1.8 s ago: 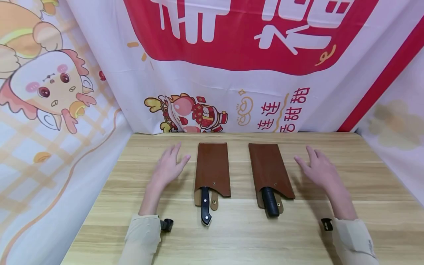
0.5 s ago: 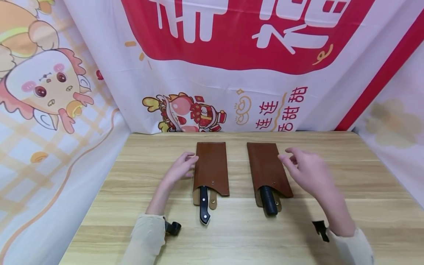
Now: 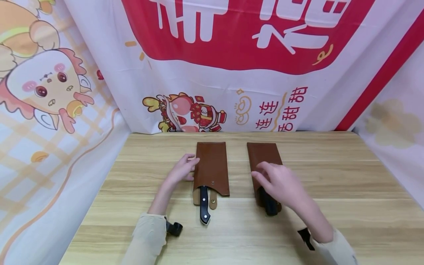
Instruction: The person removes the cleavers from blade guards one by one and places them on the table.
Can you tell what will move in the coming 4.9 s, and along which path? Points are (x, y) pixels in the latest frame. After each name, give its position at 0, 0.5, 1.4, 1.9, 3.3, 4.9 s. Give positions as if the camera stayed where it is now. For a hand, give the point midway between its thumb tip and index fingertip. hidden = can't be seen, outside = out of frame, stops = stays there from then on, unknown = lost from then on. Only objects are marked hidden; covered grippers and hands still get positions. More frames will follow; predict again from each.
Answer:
brown leather blade guard: (212, 167) (216, 168) (223, 172) (223, 171) (213, 156) hidden
silver cleaver with riveted handle: (204, 199) (214, 202) (229, 209) (228, 208) (226, 193) (206, 180)
left hand: (194, 157) (196, 162) (207, 172) (207, 171) (196, 150) unknown
right hand: (251, 172) (230, 195) (225, 211) (225, 208) (226, 202) (235, 215)

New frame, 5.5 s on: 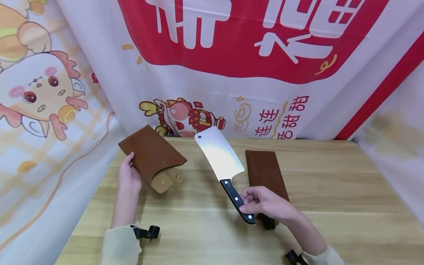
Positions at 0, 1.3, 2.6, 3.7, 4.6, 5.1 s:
brown leather blade guard: (153, 154) (189, 173) (196, 175) (202, 179) stops
silver cleaver with riveted handle: (224, 168) (231, 170) (230, 175) (236, 174) stops
left hand: (130, 152) (181, 166) (181, 173) (175, 172) (180, 159) (194, 162)
right hand: (237, 208) (233, 204) (229, 211) (242, 198) (254, 190) (261, 186)

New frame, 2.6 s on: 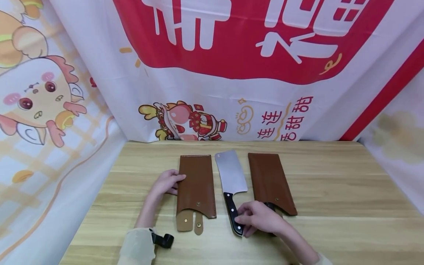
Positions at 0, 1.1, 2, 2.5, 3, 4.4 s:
left hand: (182, 178) (176, 176) (181, 163) (195, 166) (206, 171) (234, 189)
right hand: (231, 218) (245, 204) (258, 195) (265, 192) (268, 191) (273, 199)

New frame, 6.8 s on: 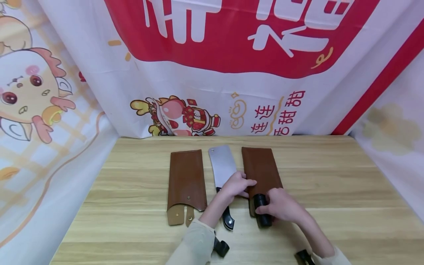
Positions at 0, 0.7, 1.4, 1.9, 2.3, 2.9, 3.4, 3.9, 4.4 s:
brown leather blade guard: (262, 172) (249, 162) (244, 154) (236, 151) (230, 147) (217, 143) (216, 139) (221, 140) (224, 142)
black cleaver with round handle: (261, 205) (259, 197) (251, 191) (247, 193) (245, 190) (242, 185) (240, 184) (244, 186) (247, 187)
left hand: (251, 180) (242, 161) (230, 151) (220, 149) (212, 146) (201, 142) (201, 141) (206, 142) (209, 142)
right hand: (257, 211) (253, 200) (247, 194) (245, 202) (243, 206) (242, 212) (245, 210) (238, 209) (240, 209)

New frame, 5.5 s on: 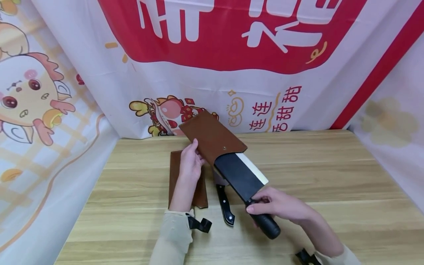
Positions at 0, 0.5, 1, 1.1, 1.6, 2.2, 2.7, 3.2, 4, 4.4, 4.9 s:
brown leather blade guard: (212, 137) (204, 135) (198, 135) (197, 135) (198, 136) (200, 137) (214, 142) (232, 149) (247, 161) (254, 166) (257, 169)
black cleaver with round handle: (245, 182) (249, 182) (256, 181) (259, 180) (275, 170) (288, 165) (297, 160) stops
left hand: (196, 139) (189, 138) (183, 138) (182, 138) (184, 139) (184, 139) (197, 140) (215, 145) (233, 155) (241, 161) (245, 164)
right hand: (247, 213) (255, 212) (266, 211) (268, 210) (281, 199) (294, 193) (298, 184) (298, 178) (297, 174) (296, 174) (293, 174)

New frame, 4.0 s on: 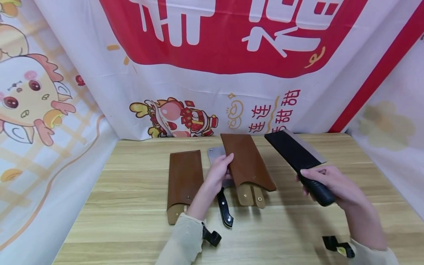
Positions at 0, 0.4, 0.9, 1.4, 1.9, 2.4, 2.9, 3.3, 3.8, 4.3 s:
brown leather blade guard: (246, 163) (253, 168) (256, 171) (258, 173) (257, 174) (254, 168) (257, 172) stops
black cleaver with round handle: (299, 160) (299, 161) (297, 162) (296, 163) (295, 165) (295, 166) (294, 167) (290, 170) (286, 172) (286, 172)
left hand: (232, 157) (240, 163) (244, 167) (245, 169) (246, 169) (240, 164) (241, 167) (242, 168) (244, 169) (245, 174)
right hand: (295, 176) (294, 176) (292, 177) (290, 177) (290, 177) (289, 176) (288, 178) (286, 185) (287, 192) (283, 193)

